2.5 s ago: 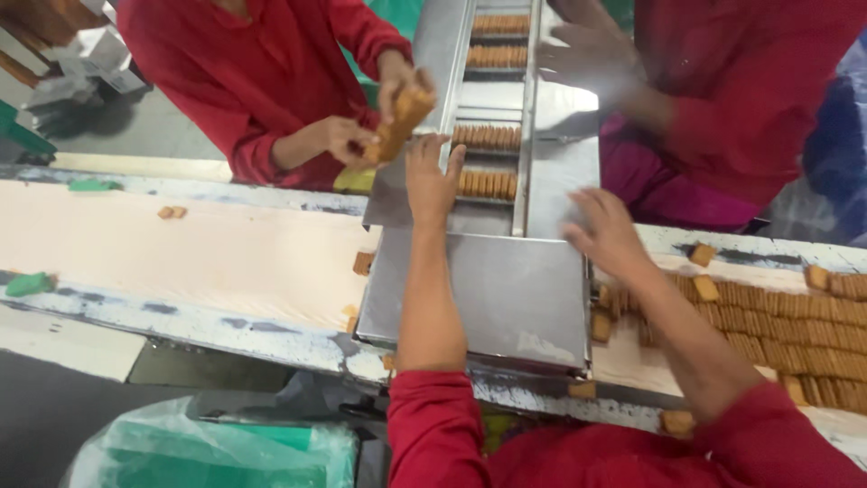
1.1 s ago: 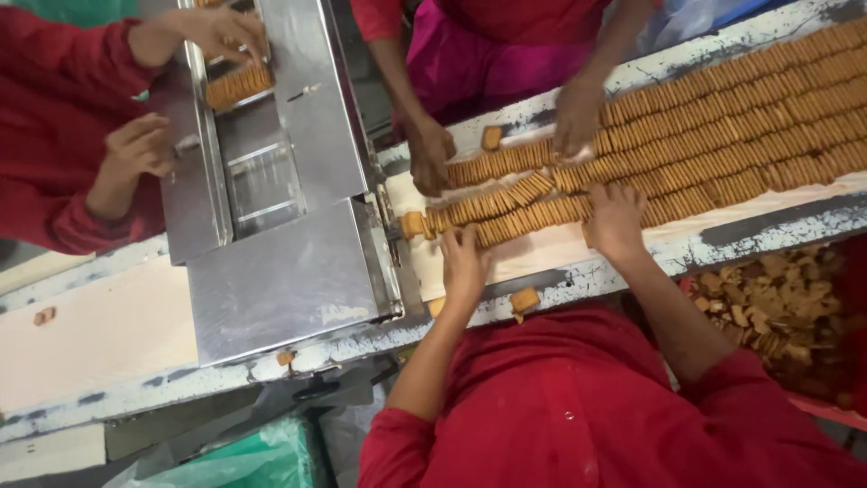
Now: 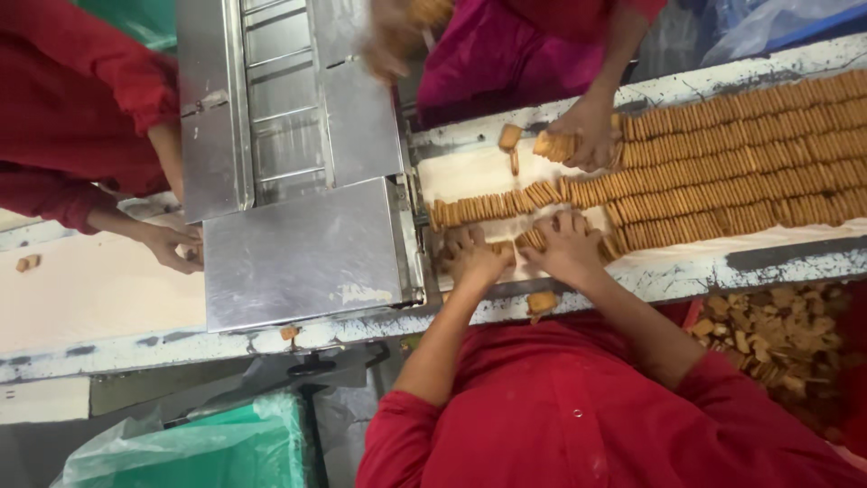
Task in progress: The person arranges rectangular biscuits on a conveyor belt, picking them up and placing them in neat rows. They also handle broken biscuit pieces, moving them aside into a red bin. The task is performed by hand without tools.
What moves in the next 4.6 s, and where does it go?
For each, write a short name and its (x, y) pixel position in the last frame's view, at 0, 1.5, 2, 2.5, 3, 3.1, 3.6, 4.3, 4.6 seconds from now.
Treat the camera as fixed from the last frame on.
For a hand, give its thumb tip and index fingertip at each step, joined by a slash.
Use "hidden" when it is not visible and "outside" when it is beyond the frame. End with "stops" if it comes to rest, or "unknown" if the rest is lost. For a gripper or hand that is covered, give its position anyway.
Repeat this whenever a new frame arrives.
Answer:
stack of biscuits: (481, 253) (276, 128) outside outside outside outside outside hidden hidden
stack of biscuits: (549, 235) (600, 226) (609, 227) (583, 216) (407, 161) (352, 163) (254, 160) (283, 26) (283, 26)
single rectangular biscuit: (542, 301) (542, 301) (551, 306) (408, 231) (249, 147) (248, 171) hidden hidden hidden
left hand: (512, 251)/(475, 229) (237, 120)/(225, 111) (532, 325)/(541, 296) (563, 307)/(571, 293) (262, 151)/(256, 152) (246, 163)/(238, 168) (236, 167)/(241, 171) (488, 267)/(456, 236) (525, 288)/(508, 250)
right hand: (522, 256)/(538, 225) (597, 243)/(612, 203) (600, 248)/(610, 209) (579, 236)/(586, 196) (412, 185)/(404, 147) (356, 185)/(348, 145) (242, 173)/(252, 153) (674, 219)/(710, 189) (687, 260)/(698, 221)

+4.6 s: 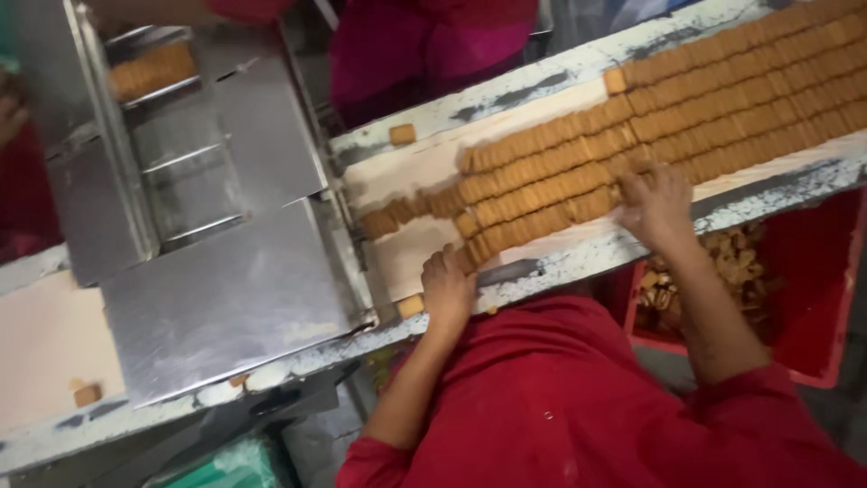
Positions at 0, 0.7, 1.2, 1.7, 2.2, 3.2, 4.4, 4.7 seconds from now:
stack of biscuits: (501, 237) (501, 237) (500, 238) (493, 248) (468, 258) (403, 323) outside outside
stack of biscuits: (566, 214) (566, 214) (557, 217) (554, 217) (523, 244) (514, 250) (125, 102) (125, 102)
left hand: (477, 273)/(453, 239) (470, 272)/(459, 240) (468, 269)/(457, 239) (473, 278)/(458, 244) (485, 262)/(445, 242) (447, 282)/(417, 243) (101, 183)/(82, 175) (347, 262)/(278, 229)
right hand: (620, 214)/(623, 176) (589, 229)/(595, 189) (556, 244)/(560, 203) (588, 220)/(583, 192) (515, 270)/(520, 228) (504, 268)/(498, 227) (259, 198)/(242, 151) (469, 197)/(469, 150)

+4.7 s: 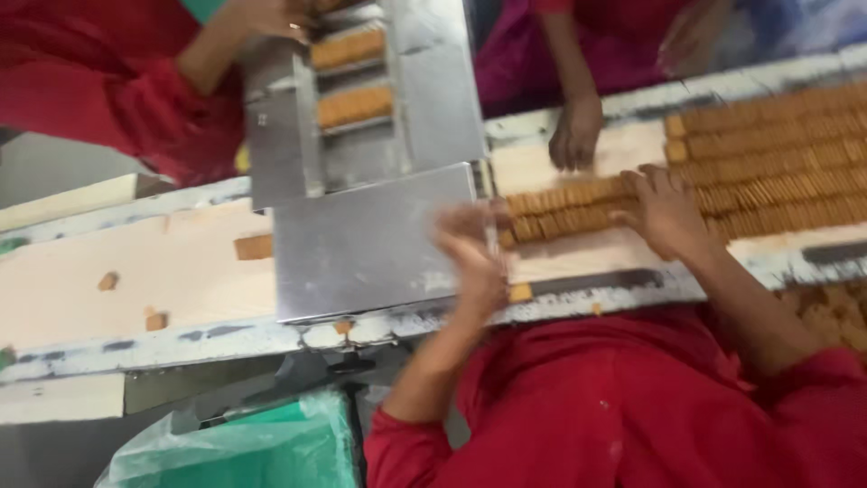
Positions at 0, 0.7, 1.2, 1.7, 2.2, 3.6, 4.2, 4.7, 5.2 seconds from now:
stack of biscuits: (535, 226) (567, 238) (570, 248) (534, 253) (536, 246) outside stops
stack of biscuits: (596, 217) (628, 233) (617, 241) (592, 246) (588, 237) (561, 248) (562, 253) (456, 116) (403, 139)
left hand: (515, 244)/(458, 203) (543, 266)/(541, 235) (564, 265)/(541, 236) (562, 255)/(522, 236) (575, 262)/(549, 241) (561, 248)/(535, 229) (572, 274)/(549, 248) (429, 145)/(431, 117) (348, 147)/(328, 114)
right hand: (614, 223)/(625, 180) (668, 248)/(663, 219) (648, 255)/(639, 224) (579, 260)/(600, 226) (585, 256)/(599, 223) (561, 267)/(565, 230) (567, 272)/(553, 238) (476, 153)/(452, 109) (394, 97)/(381, 93)

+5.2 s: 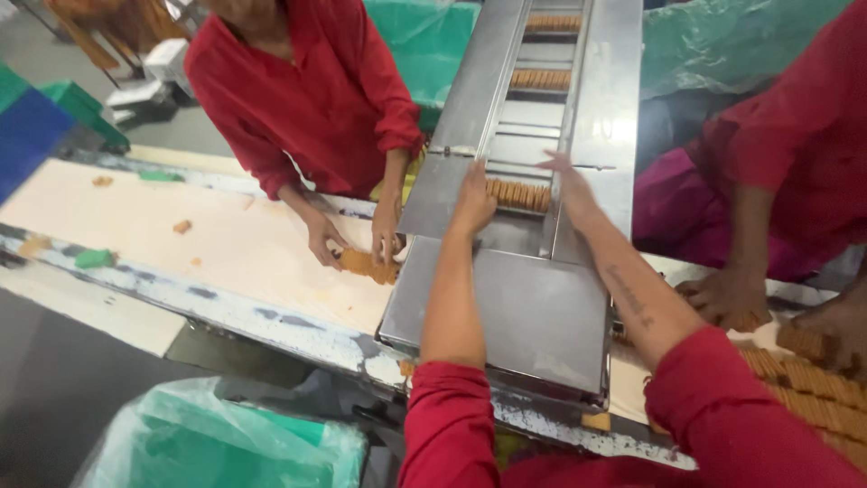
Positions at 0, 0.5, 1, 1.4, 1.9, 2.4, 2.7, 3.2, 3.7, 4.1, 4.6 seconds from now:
stack of biscuits: (518, 195) (502, 79) (502, 79) hidden hidden hidden hidden hidden hidden hidden hidden
stack of biscuits: hidden hidden (716, 393) (708, 388) (697, 387) (696, 390) (665, 383) (620, 376) (690, 392) (503, 211) (496, 179)
stack of biscuits: hidden hidden (784, 416) (776, 409) (775, 405) (768, 412) (721, 405) (711, 406) (714, 405) (712, 346) (490, 212)
left hand: (483, 186)/(479, 153) (630, 261)/(600, 215) (676, 418)/(670, 367) (659, 385)/(651, 358) (671, 406)/(668, 360) (664, 406)/(680, 370) (658, 399)/(648, 359) (658, 392)/(632, 353) (711, 382)/(684, 357) (531, 213)/(510, 190) (455, 161)/(446, 160)
right hand: (558, 161)/(541, 153) (684, 305)/(695, 279) (824, 447)/(843, 418) (818, 443)/(836, 416) (819, 438)/(837, 406) (831, 434)/(812, 411) (741, 427)/(743, 392) (685, 404)/(708, 389) (686, 424)/(704, 394) (697, 361)/(713, 327) (465, 205)/(484, 184)

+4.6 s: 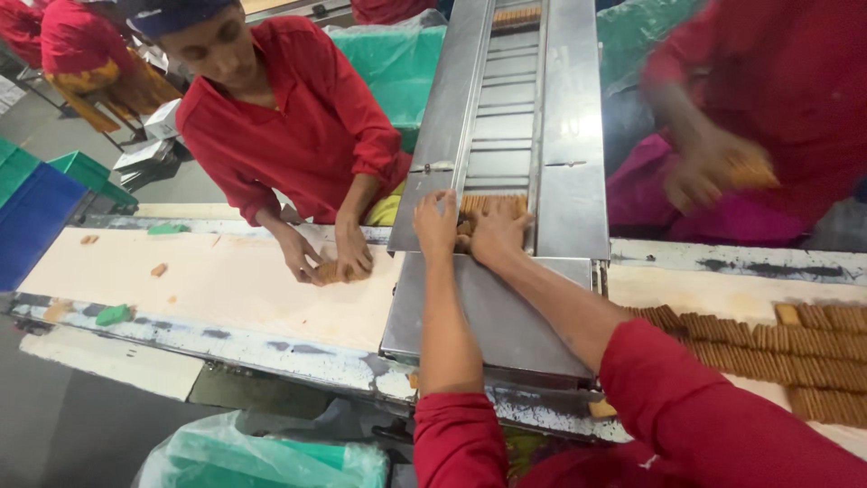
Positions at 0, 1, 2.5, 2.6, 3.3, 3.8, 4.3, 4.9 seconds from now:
stack of biscuits: (493, 205) (547, 119) hidden hidden hidden hidden hidden hidden
stack of biscuits: (490, 237) (538, 158) hidden hidden hidden hidden hidden hidden
stack of biscuits: hidden (663, 348) (661, 370) (660, 370) (487, 219) (497, 209) (606, 94) (606, 94)
stack of biscuits: hidden (794, 367) (789, 378) (797, 377) (856, 350) (559, 204) (507, 207) (634, 132)
left hand: (451, 193)/(443, 193) (675, 382)/(658, 336) (662, 386)/(629, 349) (666, 390)/(636, 355) (509, 215)/(481, 200) (459, 195)/(459, 183) (450, 192)/(439, 174) (671, 371)/(649, 344)
right hand: (465, 234)/(481, 212) (741, 390)/(778, 362) (693, 394)/(707, 356) (698, 390)/(712, 352) (802, 363)/(830, 327) (544, 234)/(555, 195) (535, 226)/(542, 200) (831, 426)/(856, 396)

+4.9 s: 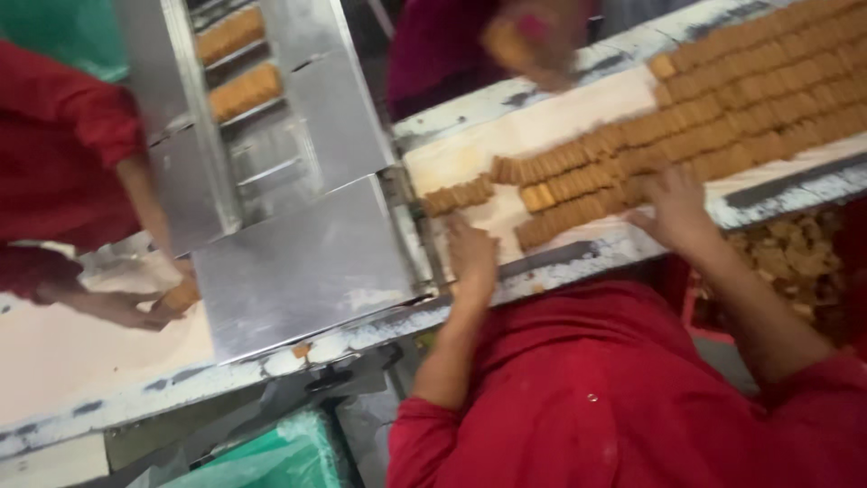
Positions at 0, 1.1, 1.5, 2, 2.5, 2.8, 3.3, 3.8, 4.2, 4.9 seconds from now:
stack of biscuits: (546, 225) (522, 236) (518, 233) (520, 239) (513, 241) (507, 237) (503, 246) (496, 253) (480, 260) (515, 248)
stack of biscuits: (610, 202) (592, 210) (589, 208) (590, 209) (573, 216) (571, 217) (561, 231) (554, 234) (554, 235) (570, 225)
left hand: (500, 239)/(474, 225) (497, 253)/(485, 232) (495, 274)/(483, 234) (490, 265)/(485, 232) (497, 273)/(483, 235) (483, 267)/(484, 231) (486, 265)/(485, 235) (518, 257)/(476, 237) (508, 255)/(469, 244) (533, 260)/(493, 224)
right hand: (623, 217)/(631, 183) (629, 207)/(629, 179) (622, 218)/(619, 180) (641, 219)/(636, 182) (639, 220)/(634, 183) (630, 205)/(616, 189) (571, 250)/(562, 212) (547, 251)/(551, 215) (547, 247)/(554, 216) (541, 252)/(546, 213)

